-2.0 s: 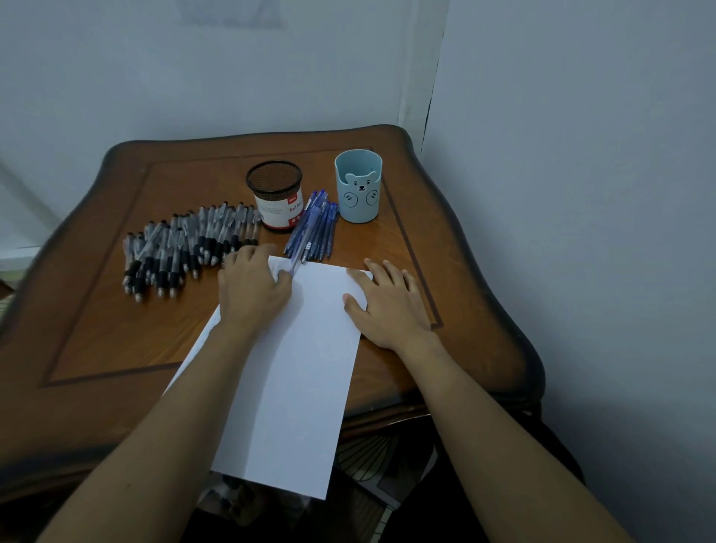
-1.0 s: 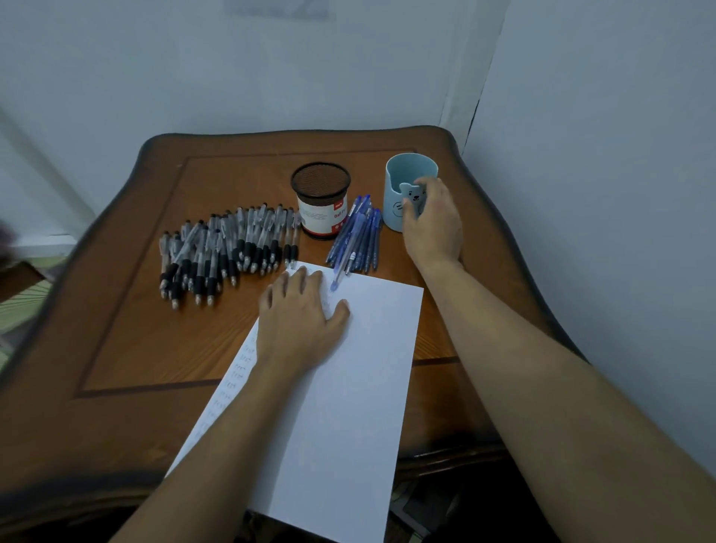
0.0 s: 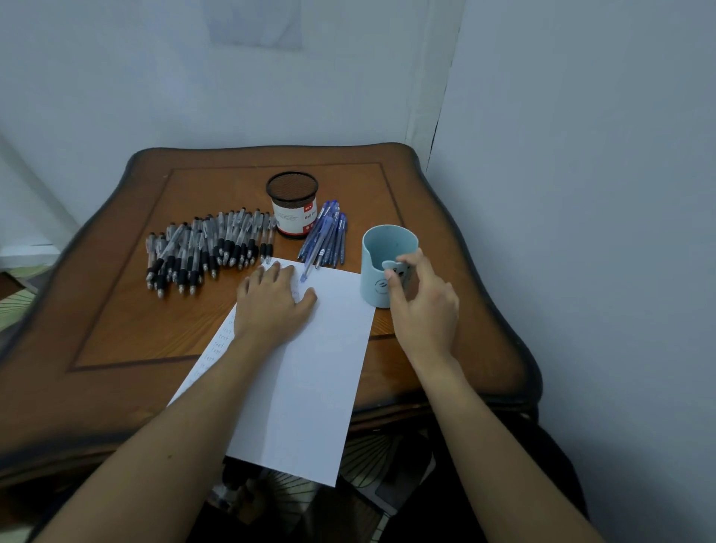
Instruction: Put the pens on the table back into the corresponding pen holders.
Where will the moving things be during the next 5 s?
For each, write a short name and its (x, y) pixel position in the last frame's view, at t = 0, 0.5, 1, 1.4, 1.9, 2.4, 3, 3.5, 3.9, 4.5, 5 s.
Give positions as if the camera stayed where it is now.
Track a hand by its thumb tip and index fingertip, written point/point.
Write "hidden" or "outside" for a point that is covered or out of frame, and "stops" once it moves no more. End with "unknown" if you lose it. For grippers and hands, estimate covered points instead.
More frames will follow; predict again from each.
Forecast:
light blue bear pen holder: (387, 266) (385, 262) (383, 254) (387, 251) (389, 251) (388, 252) (388, 253) stops
bunch of blue pens: (324, 236) (324, 236) (324, 236) (335, 231) (334, 237) (327, 238) (323, 199) (340, 196) (358, 190) (359, 197) (382, 225)
left hand: (309, 288)/(291, 271) (307, 290)/(290, 265) (332, 236)/(309, 232) (356, 236)/(324, 235) (347, 246)/(326, 239) (339, 241)/(326, 241) (341, 191)/(339, 192) (354, 176)/(345, 183) (378, 175)/(368, 176) (384, 181)/(370, 182) (394, 223)/(385, 205)
right hand: (390, 272)/(400, 260) (372, 290)/(411, 235) (374, 281)/(410, 230) stops

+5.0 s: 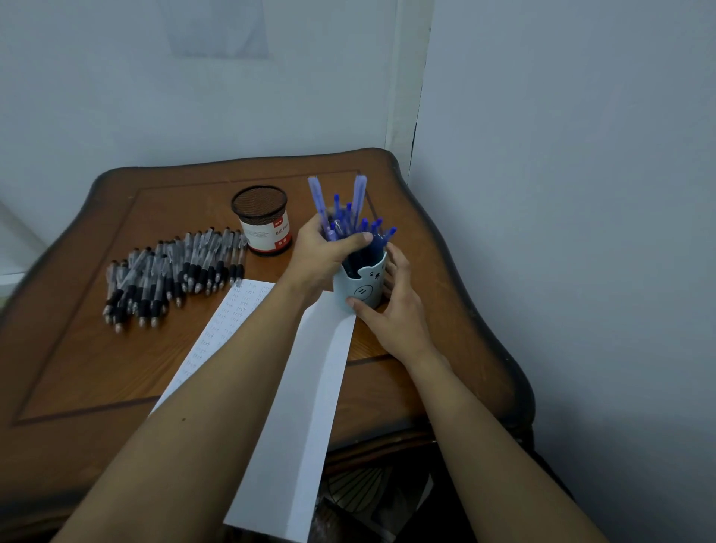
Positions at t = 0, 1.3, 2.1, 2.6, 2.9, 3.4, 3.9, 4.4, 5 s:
light blue bear pen holder: (361, 274) (355, 271) (343, 231) stops
black mesh pen holder with label: (262, 219) (262, 219) (262, 219) (262, 219) (262, 219) (262, 219) (253, 212) (268, 255) (281, 283)
bunch of blue pens: (355, 240) (354, 241) (340, 205) stops
white sheet of paper: (263, 401) (274, 382) (300, 342) (288, 344) stops
left hand: (366, 238)/(356, 218) (307, 308)/(286, 281) (312, 280)/(286, 262) (296, 279)/(284, 259) (248, 316)/(235, 294) (232, 324)/(211, 301) (235, 325)/(212, 305) (231, 327)/(209, 305) (209, 313)/(191, 295)
right hand: (349, 299)/(387, 241) (345, 297)/(380, 239) (328, 252)/(364, 214) (328, 267)/(360, 224) (313, 290)/(327, 259) (263, 252)/(275, 207) (252, 226)/(265, 208) (270, 270)/(285, 242) (269, 311)/(300, 249)

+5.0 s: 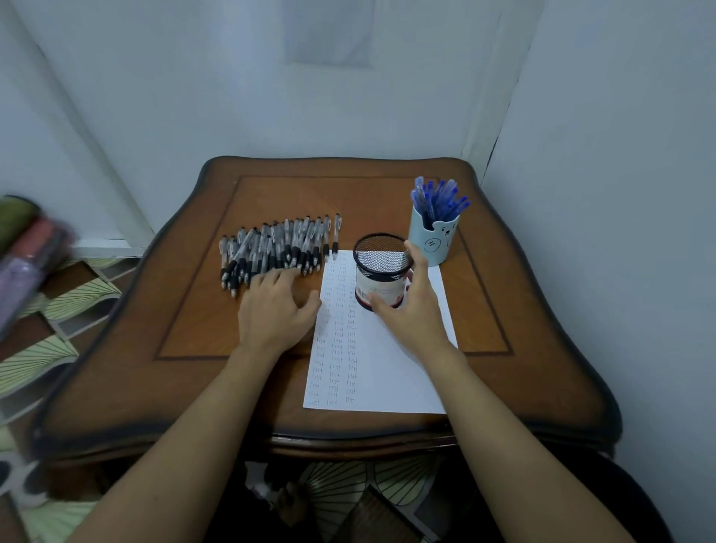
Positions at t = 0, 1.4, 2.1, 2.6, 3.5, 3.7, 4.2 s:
bunch of black pens: (249, 255) (254, 267) (259, 265) (311, 225) (384, 236) (390, 243) (390, 243)
left hand: (315, 291)/(296, 273) (274, 248)/(244, 262) (272, 247)/(263, 252) (321, 206)/(320, 214) (404, 232)/(391, 228) (394, 233)/(363, 218) (374, 241)/(359, 217)

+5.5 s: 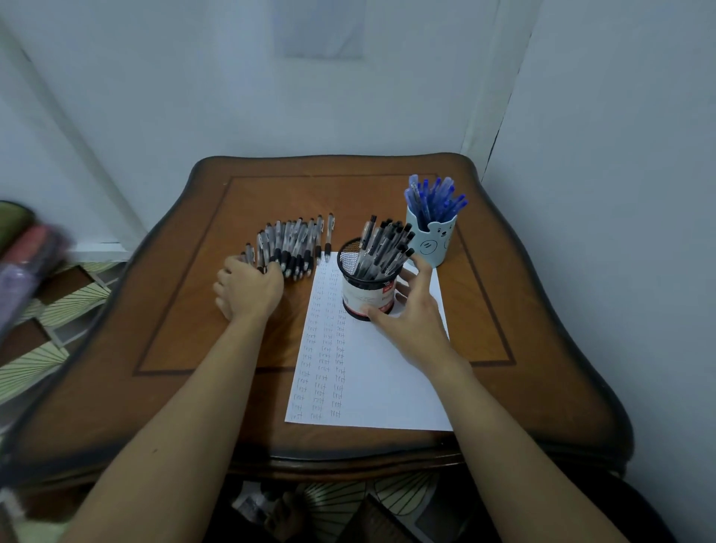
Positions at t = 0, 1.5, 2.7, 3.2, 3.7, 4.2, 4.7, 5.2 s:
bunch of black pens: (272, 251) (283, 246) (297, 235) (305, 221) (305, 223) (333, 217) (344, 213) (367, 223)
left hand: (271, 265)/(235, 263) (294, 248)/(255, 255) (315, 224)/(312, 226) (323, 213)/(328, 223) (322, 211)/(326, 225) (361, 237)/(359, 241) (363, 213)/(359, 220) (382, 255)/(359, 235)
right hand: (364, 310)/(401, 254) (366, 310)/(400, 253) (365, 309)/(400, 252) (365, 310)/(401, 252) (366, 310)/(400, 252) (373, 311)/(400, 256) (405, 317)/(414, 292) (405, 317)/(416, 294)

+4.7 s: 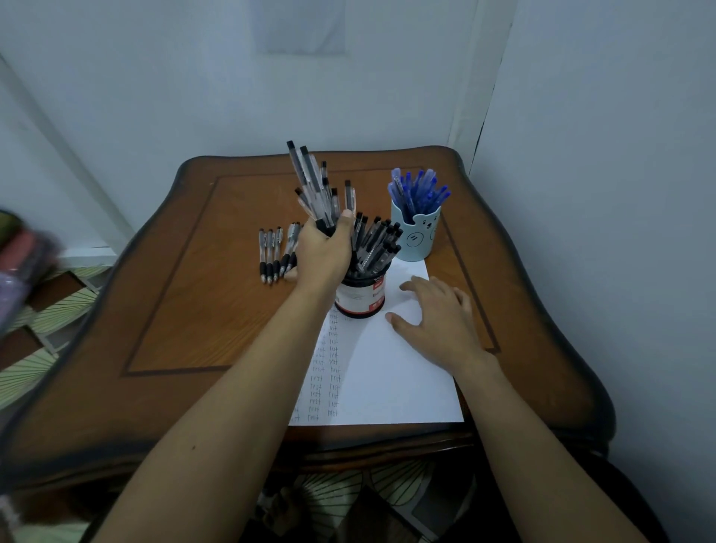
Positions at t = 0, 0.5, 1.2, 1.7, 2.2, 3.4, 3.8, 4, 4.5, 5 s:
bunch of black pens: (323, 207) (347, 216) (343, 226) (318, 242) (271, 236) (266, 255) (293, 215) (307, 218) (338, 230) (342, 238)
left hand: (345, 207)/(342, 214) (366, 248)/(343, 229) (369, 238)/(318, 237) (326, 243)/(310, 276) (277, 231)/(296, 239) (273, 249)/(280, 245) (308, 210)/(304, 203) (321, 211)/(315, 194) (349, 244)/(354, 246) (383, 229)/(338, 215)

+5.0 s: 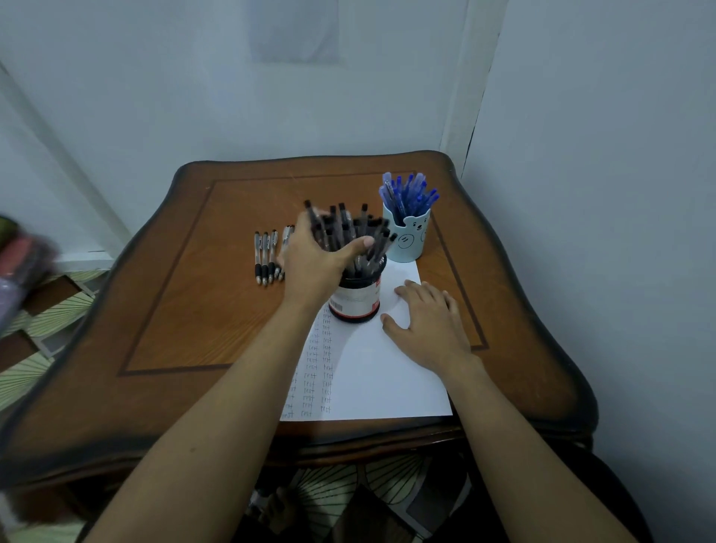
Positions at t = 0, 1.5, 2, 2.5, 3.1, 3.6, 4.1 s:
bunch of black pens: (369, 249) (368, 251) (365, 248) (356, 246) stops
bunch of black pens: (273, 255) (273, 255) (273, 255) (273, 255) (273, 255) (291, 241) (280, 246)
left hand: (373, 231)/(331, 217) (269, 298)/(248, 283) (268, 300)/(248, 285) (267, 300)/(247, 285) (275, 260)/(242, 255) (313, 249)/(268, 234) (303, 255)/(253, 248)
right hand: (386, 311)/(396, 284) (349, 312)/(372, 252) (330, 287)/(371, 247) (333, 294)/(365, 242) (349, 304)/(372, 241) stops

